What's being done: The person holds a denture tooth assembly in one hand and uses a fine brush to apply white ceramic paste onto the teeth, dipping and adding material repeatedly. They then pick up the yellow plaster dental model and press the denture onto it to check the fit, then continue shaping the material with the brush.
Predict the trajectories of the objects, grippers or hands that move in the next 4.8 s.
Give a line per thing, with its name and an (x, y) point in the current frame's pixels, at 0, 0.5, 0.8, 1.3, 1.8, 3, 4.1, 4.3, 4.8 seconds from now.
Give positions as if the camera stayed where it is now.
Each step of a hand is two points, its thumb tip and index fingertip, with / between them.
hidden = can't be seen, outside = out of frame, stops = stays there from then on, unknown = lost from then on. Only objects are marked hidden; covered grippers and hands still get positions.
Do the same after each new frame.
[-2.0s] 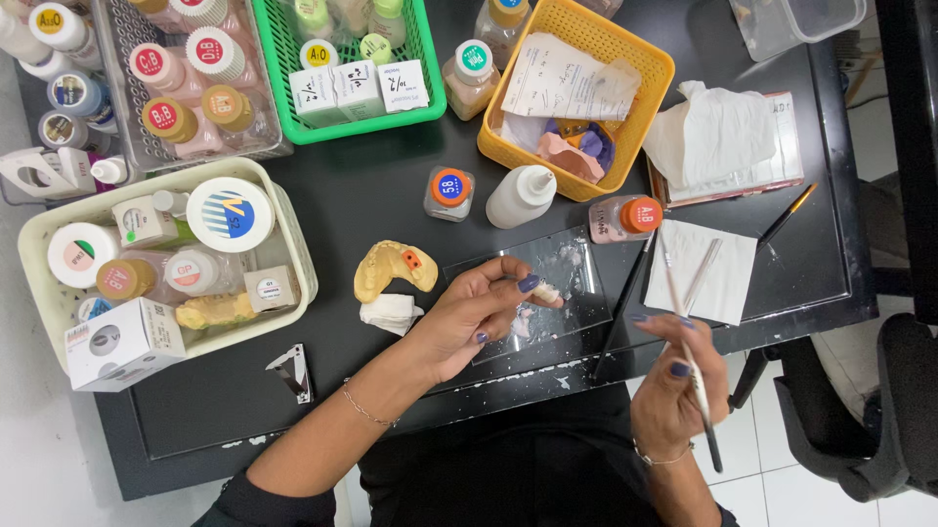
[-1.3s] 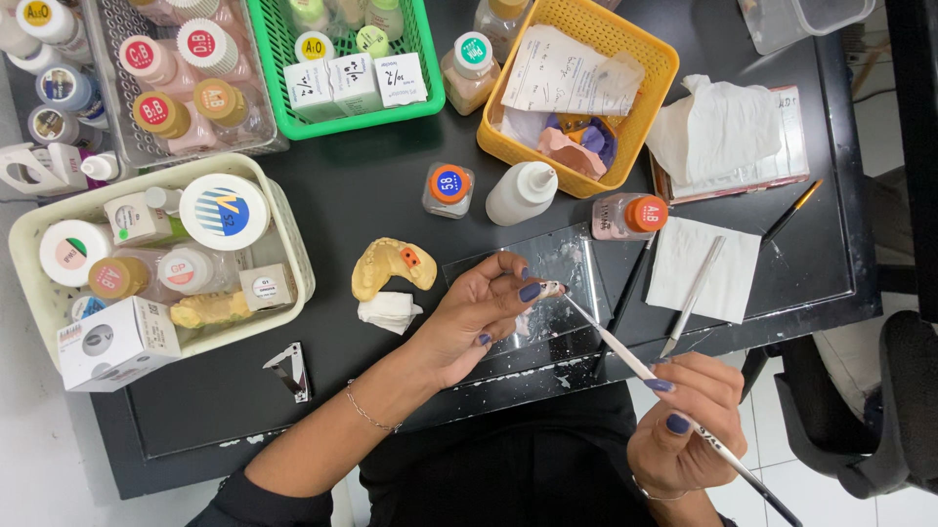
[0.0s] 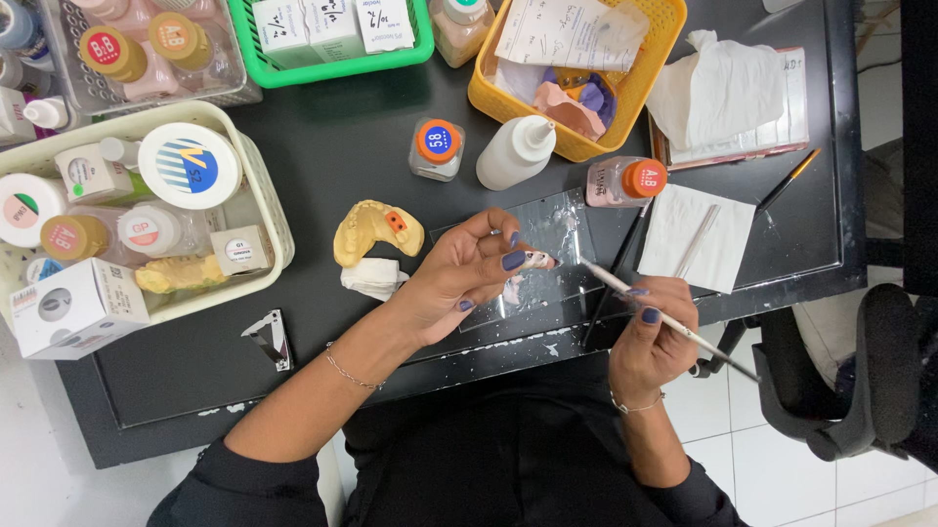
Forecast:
small denture tooth assembly: (538, 261) (542, 258) (540, 253) (539, 244) (538, 238) (542, 237) stops
white-handled fine brush: (663, 316) (642, 314) (644, 315) (661, 334) (674, 326) (617, 360) (628, 354) (626, 351) (646, 337)
left hand: (514, 258)/(508, 244) (517, 259)/(513, 244) (518, 250)/(510, 238) (515, 238)/(511, 232) (514, 232)/(510, 226) stops
right hand: (651, 308)/(643, 298) (624, 307)/(614, 297) (622, 303)/(613, 298) (655, 325)/(642, 312) (670, 323)/(656, 306) (625, 370)/(602, 341) (633, 362)/(618, 339) (632, 356)/(617, 337) (662, 340)/(637, 325)

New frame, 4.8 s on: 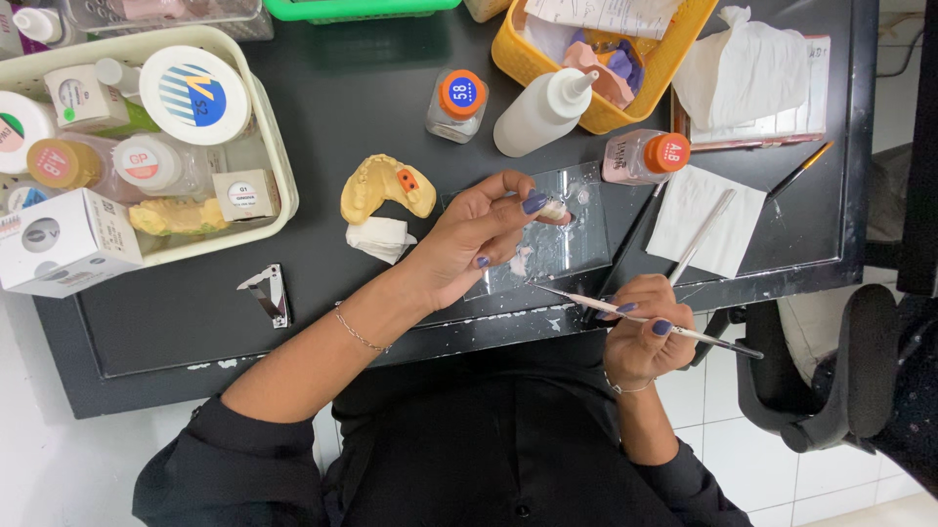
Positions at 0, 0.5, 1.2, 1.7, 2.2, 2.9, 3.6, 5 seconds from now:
small denture tooth assembly: (554, 211) (553, 210) (551, 211) (556, 227) (559, 232) (555, 250) stops
white-handled fine brush: (645, 321) (649, 315) (643, 298) (668, 311) (653, 334) (652, 343) (641, 353) (628, 361)
left hand: (526, 204)/(523, 200) (525, 205)/(525, 199) (524, 204)/(524, 200) (527, 220)/(541, 214) (532, 237)/(538, 216) (531, 256)/(539, 222) (529, 246)/(537, 223) (529, 249)/(542, 221)
right hand: (662, 324)/(636, 309) (660, 316)/(636, 300) (668, 292)/(638, 291) (679, 320)/(691, 276) (659, 339)/(657, 312) (653, 353)/(652, 327) (638, 355)/(639, 330) (620, 350)/(623, 335)

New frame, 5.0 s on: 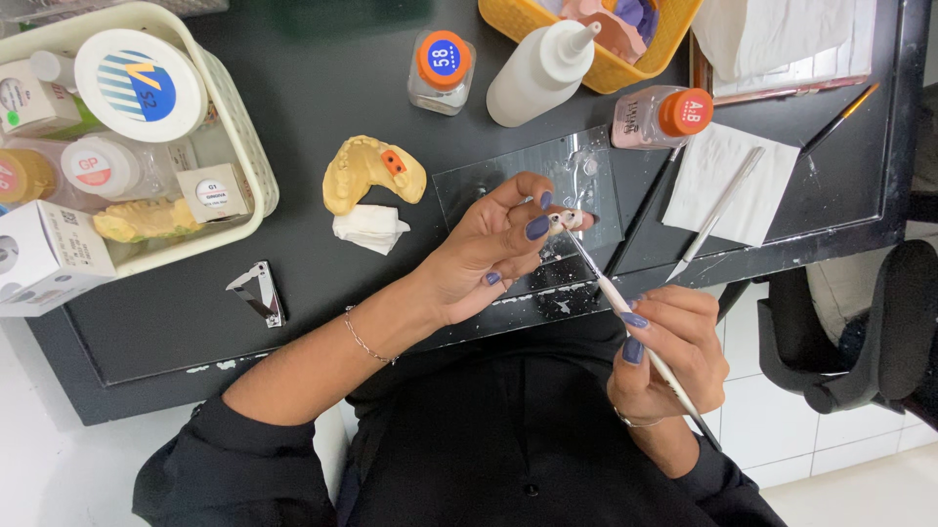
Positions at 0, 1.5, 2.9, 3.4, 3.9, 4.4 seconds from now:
right hand: (635, 331)/(638, 315) (646, 329)/(671, 328) (637, 336)/(644, 320) stops

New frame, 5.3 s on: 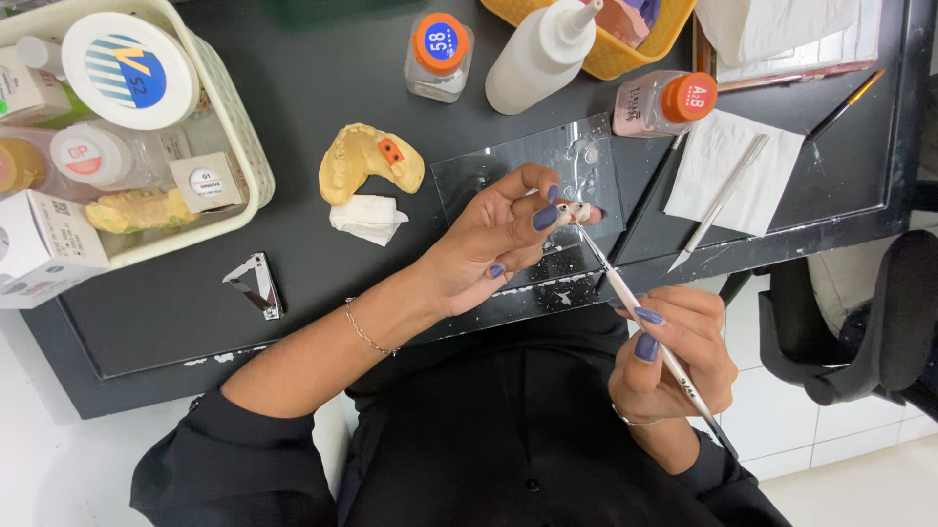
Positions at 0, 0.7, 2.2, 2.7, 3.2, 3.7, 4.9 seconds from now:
small denture tooth assembly: (573, 214) (574, 215) (581, 226) (584, 231) stops
white-handled fine brush: (657, 340) (658, 342) (711, 367) (702, 372) (718, 383) (731, 394) (721, 387)
left hand: (542, 212)/(553, 193) (536, 216)/(550, 200) (557, 236)/(554, 201) (564, 243)/(558, 206) (565, 251)/(562, 209) (561, 250)/(562, 208) (558, 232)/(556, 216)
right hand: (649, 328)/(653, 312) (650, 328)/(652, 311) (713, 359)/(720, 340) (689, 348)/(696, 333) (704, 353)/(710, 342) (718, 365)/(726, 351) (713, 363)/(724, 350)

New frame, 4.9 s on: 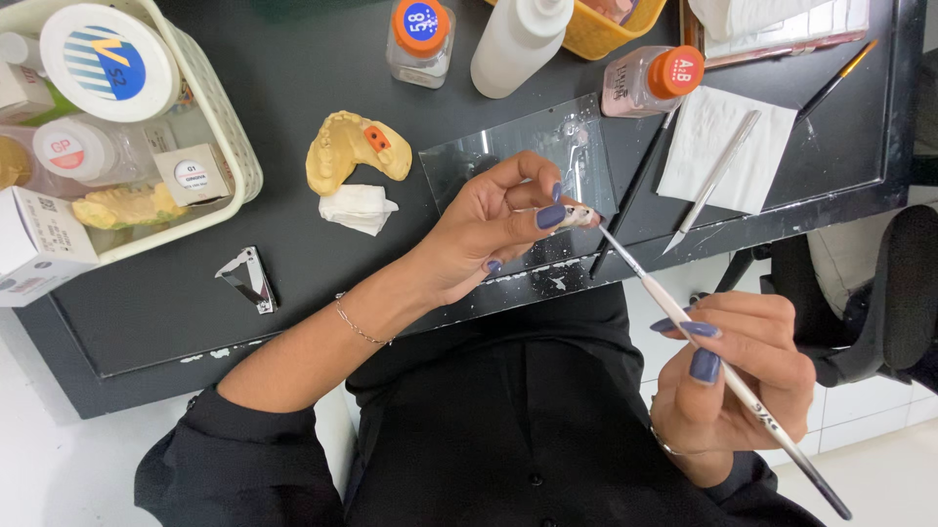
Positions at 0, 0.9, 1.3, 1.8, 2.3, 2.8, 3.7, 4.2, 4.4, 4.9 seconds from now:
small denture tooth assembly: (577, 217) (576, 219) (549, 184) (538, 162) (533, 170) (526, 188) (505, 200) stops
white-handled fine brush: (718, 366) (759, 259) (715, 268) (645, 252) (617, 252) (647, 232) (620, 246) (734, 258) (745, 260) (713, 266)
left hand: (550, 217)/(549, 200) (554, 203)/(562, 198) (520, 171)/(536, 159) (503, 159)/(515, 140) (504, 165)/(513, 149) (502, 180)/(513, 162) (484, 191)/(475, 189) (486, 190)/(489, 182) (482, 193)/(489, 177) (481, 192)/(488, 174)
right hand: (710, 342)/(721, 329) (743, 240)/(753, 240) (707, 256)/(711, 250) (626, 239)/(635, 225) (609, 259)/(626, 237) (629, 230)/(666, 236) (600, 229)/(601, 219) (718, 236)/(709, 222) (721, 225)/(719, 228) (698, 237)/(691, 224)

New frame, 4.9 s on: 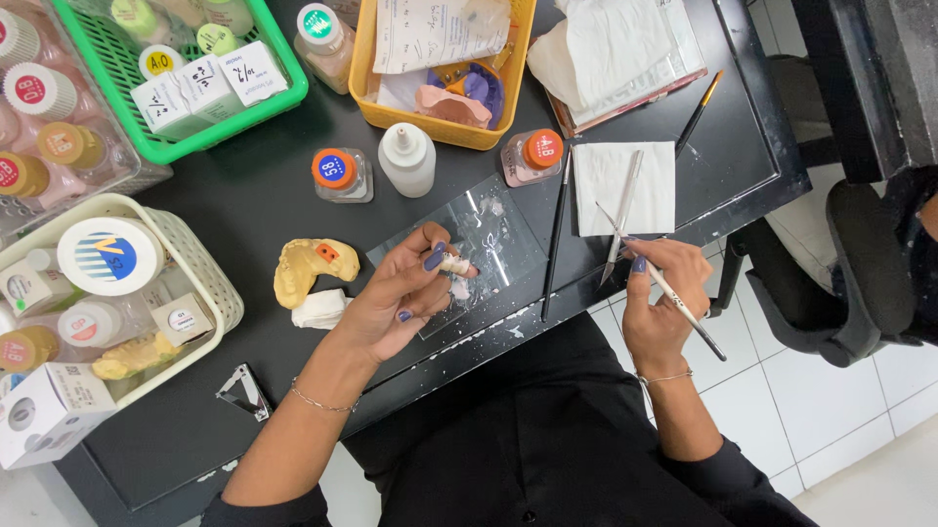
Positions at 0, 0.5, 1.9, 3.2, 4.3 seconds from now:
small denture tooth assembly: (456, 265) (460, 264) (478, 250) stops
white-handled fine brush: (660, 280) (666, 279) (594, 344) (599, 346) (601, 348)
left hand: (433, 266)/(439, 249) (436, 264)/(440, 251) (452, 253)/(461, 238) stops
right hand: (638, 258)/(630, 247) (637, 251)/(633, 242) (545, 316)/(537, 294) stops

